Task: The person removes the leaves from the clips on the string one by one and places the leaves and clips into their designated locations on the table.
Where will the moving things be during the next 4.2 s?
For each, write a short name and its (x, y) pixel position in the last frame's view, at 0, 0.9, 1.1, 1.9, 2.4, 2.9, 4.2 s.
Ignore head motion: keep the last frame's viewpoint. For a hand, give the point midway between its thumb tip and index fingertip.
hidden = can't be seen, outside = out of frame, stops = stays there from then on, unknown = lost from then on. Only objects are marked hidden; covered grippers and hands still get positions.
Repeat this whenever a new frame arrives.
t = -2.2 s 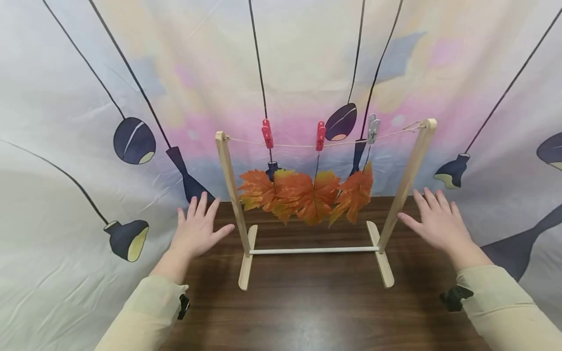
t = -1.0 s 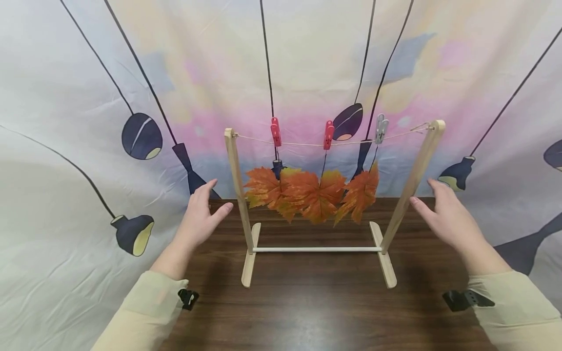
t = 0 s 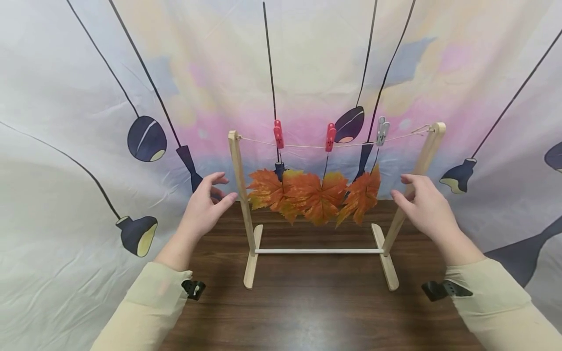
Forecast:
left hand: (223, 184) (235, 179) (238, 177) (247, 169) (253, 164) (255, 156) (265, 135)
right hand: (392, 185) (371, 182) (366, 183) (343, 181) (328, 178) (314, 175) (290, 169)

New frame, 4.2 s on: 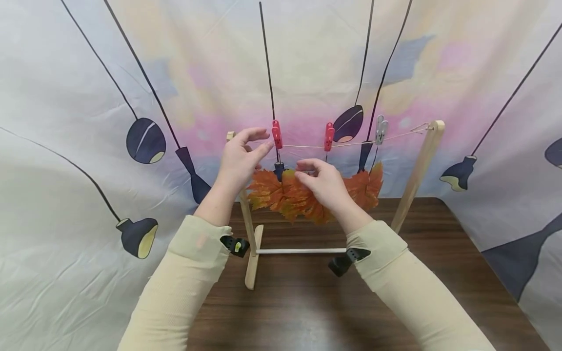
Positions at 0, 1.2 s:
left hand: (264, 135) (271, 125)
right hand: (289, 169) (271, 163)

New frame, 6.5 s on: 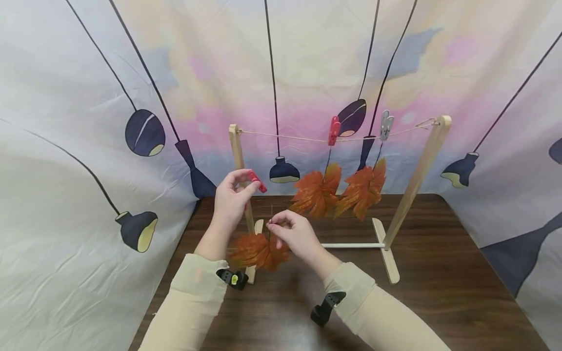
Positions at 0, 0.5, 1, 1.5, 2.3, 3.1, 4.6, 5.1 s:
red clothespin: (257, 182) (261, 187) (263, 191) (263, 196) (260, 205) (260, 218) (267, 247) (268, 253)
orange maple leaf: (260, 252) (268, 250) (283, 242) (302, 234) (326, 231) (341, 236) (359, 255) (361, 259)
left hand: (248, 177) (252, 180) (253, 184) (252, 190) (250, 201) (249, 215) (257, 246) (258, 252)
right hand: (262, 225) (272, 224) (293, 215) (315, 208) (350, 205) (371, 214) (386, 232) (387, 237)

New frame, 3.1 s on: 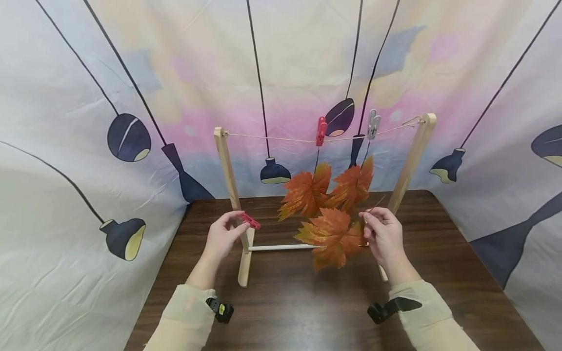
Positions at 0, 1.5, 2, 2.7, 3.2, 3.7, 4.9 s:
red clothespin: (250, 221) (259, 250) (260, 256) (262, 260) (261, 263) (262, 263) (265, 266)
orange maple leaf: (332, 237) (351, 254) (353, 258) (359, 264) (361, 268) (363, 273) (365, 287)
left hand: (239, 218) (249, 249) (250, 255) (252, 260) (252, 263) (251, 265) (251, 268)
right hand: (361, 214) (376, 231) (378, 235) (383, 241) (384, 245) (388, 253) (392, 267)

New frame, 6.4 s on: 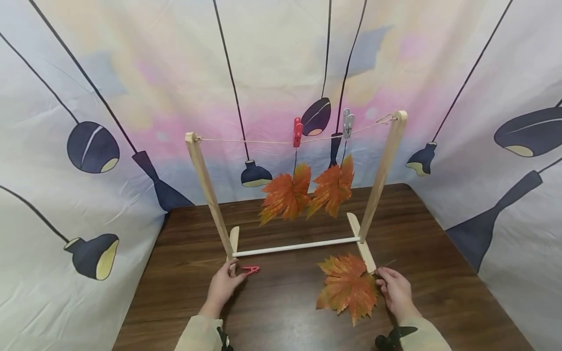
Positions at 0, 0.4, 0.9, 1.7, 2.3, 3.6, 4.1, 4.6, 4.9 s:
left hand: (235, 268) (231, 266) (233, 258) (238, 244) (240, 233) (244, 212) (246, 199) (243, 189) (243, 183)
right hand: (375, 270) (375, 272) (377, 261) (371, 246) (368, 236) (360, 205) (355, 195) (352, 185) (351, 182)

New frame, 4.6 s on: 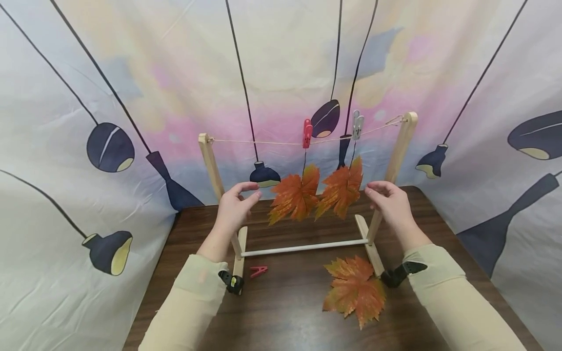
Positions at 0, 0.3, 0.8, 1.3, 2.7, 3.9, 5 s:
left hand: (252, 189) (252, 183) (257, 173) (263, 165) (287, 138) (305, 127) (304, 123)
right hand: (360, 187) (360, 183) (357, 176) (348, 171) (312, 163) (297, 163) (298, 164)

